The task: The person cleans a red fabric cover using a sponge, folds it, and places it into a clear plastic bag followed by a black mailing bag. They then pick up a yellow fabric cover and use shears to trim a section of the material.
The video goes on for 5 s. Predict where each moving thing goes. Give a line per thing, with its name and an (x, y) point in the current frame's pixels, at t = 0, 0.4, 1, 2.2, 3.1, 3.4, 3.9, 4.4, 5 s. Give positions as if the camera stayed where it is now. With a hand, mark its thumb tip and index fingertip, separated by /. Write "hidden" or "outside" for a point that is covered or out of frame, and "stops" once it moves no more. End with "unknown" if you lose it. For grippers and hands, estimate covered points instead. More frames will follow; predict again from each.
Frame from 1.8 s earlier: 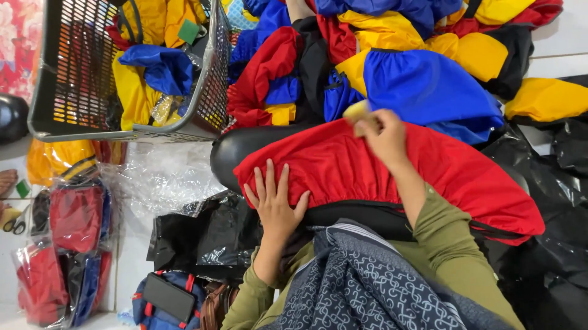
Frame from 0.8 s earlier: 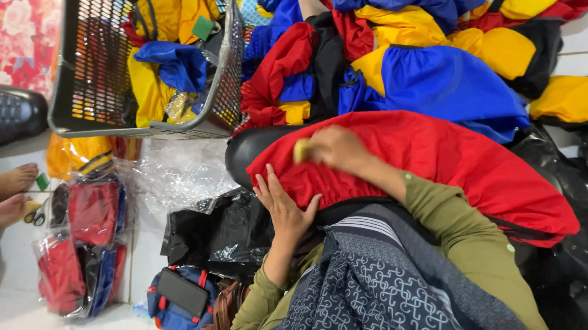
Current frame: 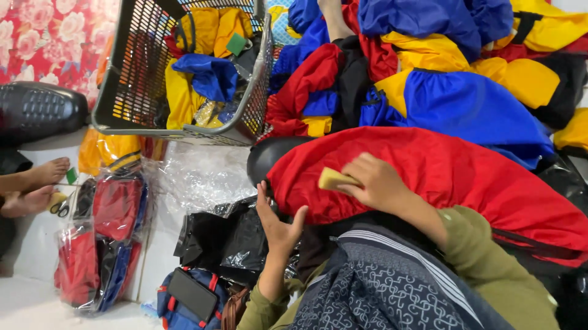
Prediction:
red fabric cover: (423, 176) (424, 181) (422, 182) (450, 195) (452, 197) (456, 200) (454, 200) (429, 197) (423, 194)
yellow sponge: (336, 181) (368, 229) (338, 228) (414, 199) (393, 141) (407, 189) (455, 198) (552, 253) (554, 274)
left hand: (308, 207)/(257, 186) (292, 205)/(287, 205) (316, 196)/(301, 197) (390, 227)/(398, 210) (392, 222)/(400, 210) (393, 223)/(400, 209) (394, 224)/(400, 210) (426, 255)/(442, 219) (439, 271)/(470, 253)
right hand: (340, 189)/(344, 178) (372, 235)/(377, 223) (340, 228)/(347, 219) (415, 209)/(419, 197) (394, 151)/(402, 144) (412, 197)/(419, 192) (461, 207)/(471, 207) (554, 258)/(565, 267) (555, 276)/(546, 261)

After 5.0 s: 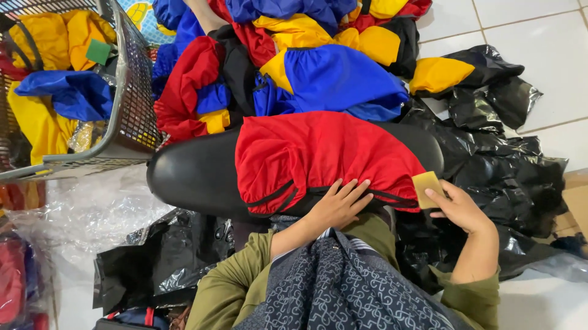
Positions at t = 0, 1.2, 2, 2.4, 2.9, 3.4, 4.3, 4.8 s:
red fabric cover: (326, 158) (331, 160) (328, 161) (307, 157) (305, 153) (303, 155) (308, 157) (292, 158)
yellow sponge: (428, 190) (427, 160) (423, 151) (329, 152) (334, 171) (346, 163) (369, 172) (332, 175)
black motorcycle seat: (296, 168) (294, 182) (293, 179) (293, 171) stops
left hand: (355, 219)/(372, 195) (160, 207)/(137, 206) (185, 197)/(139, 200) (331, 194)/(332, 190) (336, 200)/(330, 178) (334, 196)/(330, 180) (332, 196)/(335, 180) (340, 207)/(336, 203)
right hand: (428, 191)/(423, 182) (424, 161)/(427, 168) (421, 154)/(429, 152) (329, 151)/(322, 141) (340, 176)/(343, 167) (348, 167)/(355, 163) (373, 168)/(367, 169) (340, 172)/(332, 177)

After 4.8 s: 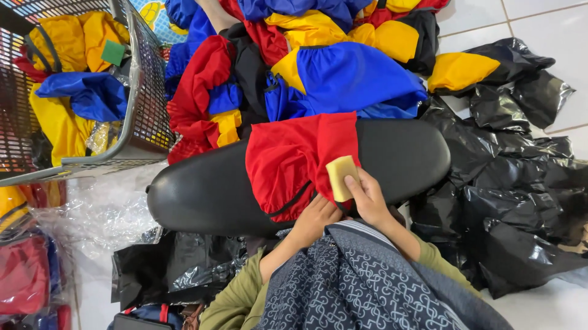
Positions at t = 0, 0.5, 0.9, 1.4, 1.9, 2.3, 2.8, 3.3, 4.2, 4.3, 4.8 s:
red fabric cover: (301, 160) (300, 159) (298, 159) (302, 160) (298, 164) (299, 164) (293, 171) (290, 176) (315, 154) (327, 159) (318, 168)
yellow sponge: (343, 178) (337, 167) (328, 176) (357, 159) (343, 187) (297, 205) (316, 138) (285, 136) (376, 153) (311, 182) (346, 142)
left hand: (351, 211)/(347, 207) (338, 199)/(339, 189) (345, 206)/(334, 188) (344, 206)/(336, 187) (318, 208)/(294, 184) (278, 206)/(257, 174) (275, 200)/(267, 183) (276, 206)/(244, 181) (317, 199)/(321, 199) (326, 209)/(324, 210) (321, 207)/(323, 205)
right hand: (351, 175)/(343, 180) (337, 169)/(343, 166) (330, 176)/(332, 174) (352, 159)/(360, 163) (331, 189)/(326, 183) (290, 213)/(301, 200) (318, 146)/(326, 141) (291, 144)/(301, 141) (369, 162)/(377, 156) (311, 195)/(323, 184) (344, 148)/(359, 154)

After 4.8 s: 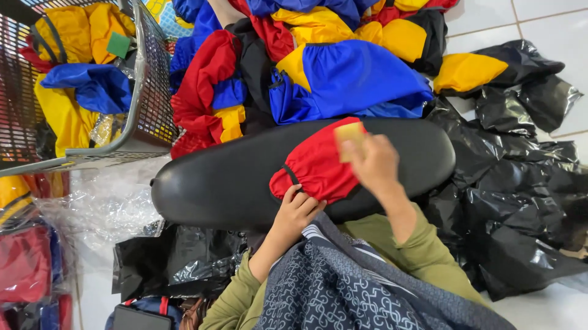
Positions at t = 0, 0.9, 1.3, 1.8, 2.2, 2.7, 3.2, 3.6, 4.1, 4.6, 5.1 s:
red fabric cover: (320, 165) (326, 164) (326, 172) (320, 173) (319, 181) (315, 185) (311, 184) (309, 183) (311, 182) (316, 186) (342, 194)
yellow sponge: (349, 140) (378, 146) (399, 153) (389, 159) stops
clear plastic bag: hidden hidden hidden hidden hidden hidden hidden (112, 210) (89, 203) (202, 180) (225, 186)
left hand: (322, 204)/(324, 202) (322, 207)/(322, 206) (323, 213)/(318, 215) (352, 186)/(354, 179) (342, 171)/(333, 166) (289, 157)/(272, 134) (129, 241)/(109, 241) (158, 228)/(159, 223) (152, 208)/(136, 195) (253, 186)/(239, 164) (302, 209)/(282, 179)
right hand: (347, 145)/(362, 152) (375, 154)/(391, 158) (379, 161)/(396, 147) (358, 181)/(334, 175) (366, 170)/(365, 158) (316, 178)/(312, 152) (312, 177)/(313, 152) (311, 176)/(311, 152) (312, 175)/(312, 154) (315, 178)/(322, 150) (339, 185)/(346, 179)

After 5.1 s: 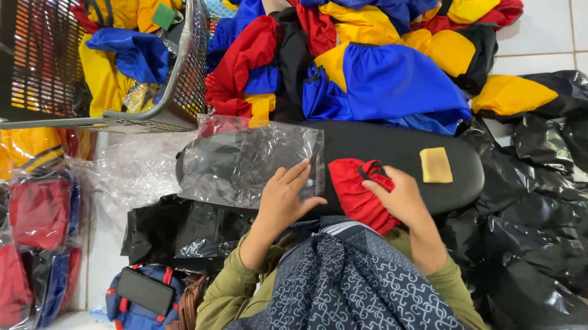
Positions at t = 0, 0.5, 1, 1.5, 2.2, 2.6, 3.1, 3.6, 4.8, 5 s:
red fabric cover: (365, 192) (370, 197) (357, 191) (357, 194) (356, 168) (349, 161) (349, 160) (322, 152) (267, 136) (263, 135)
clear plastic bag: (253, 165) (261, 154) (263, 152) (269, 150) (274, 151) (275, 140) (274, 141) (282, 140) (277, 138) (277, 136)
left hand: (325, 201)/(309, 167) (314, 188)/(323, 169) (319, 189)/(323, 178) (327, 190)/(330, 170) (329, 184)/(346, 161) (325, 180)/(340, 160) (322, 177)/(335, 158) (341, 175)/(344, 161) (316, 199)/(321, 189) (314, 194)/(317, 189)
right hand: (364, 183)/(371, 178) (367, 186)/(376, 176) (355, 178)/(361, 178) (355, 180)/(363, 180) (360, 152)/(370, 164) (358, 147)/(365, 156) (345, 197)/(341, 170) (334, 171)/(334, 163) (288, 166)/(275, 142) (283, 164)/(270, 140)

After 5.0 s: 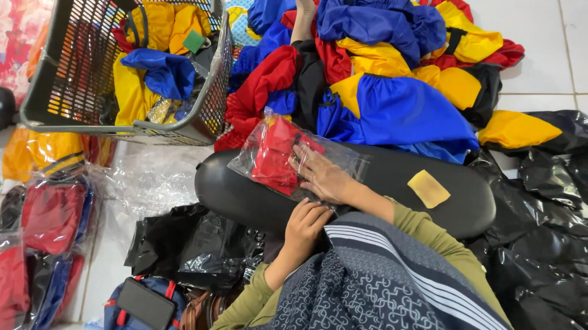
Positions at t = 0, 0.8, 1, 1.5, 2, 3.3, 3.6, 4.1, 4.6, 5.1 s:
red fabric cover: (283, 156) (288, 149) (301, 152) (311, 163) (313, 174) (324, 190) stops
clear plastic bag: (296, 158) (311, 162) (317, 175) (324, 191) (327, 205) (322, 186) (324, 183) (327, 177) (320, 173) (320, 173)
left hand: (328, 216)/(332, 211) (328, 214)/(326, 211) (316, 230)/(323, 225) (318, 243)/(316, 239) (314, 242)/(311, 213) (305, 201)/(299, 212) (356, 220)/(363, 215) (346, 203)/(352, 185) (329, 195)/(330, 170) (329, 190)/(295, 163)
right hand: (299, 185)/(288, 162) (304, 179)/(297, 149) (332, 210)/(326, 183) (365, 206)/(368, 179) (352, 208)/(348, 198) (357, 188)/(359, 196) (354, 184)/(356, 192) (358, 184)/(369, 177) (332, 191)/(328, 169) (337, 189)/(352, 159)

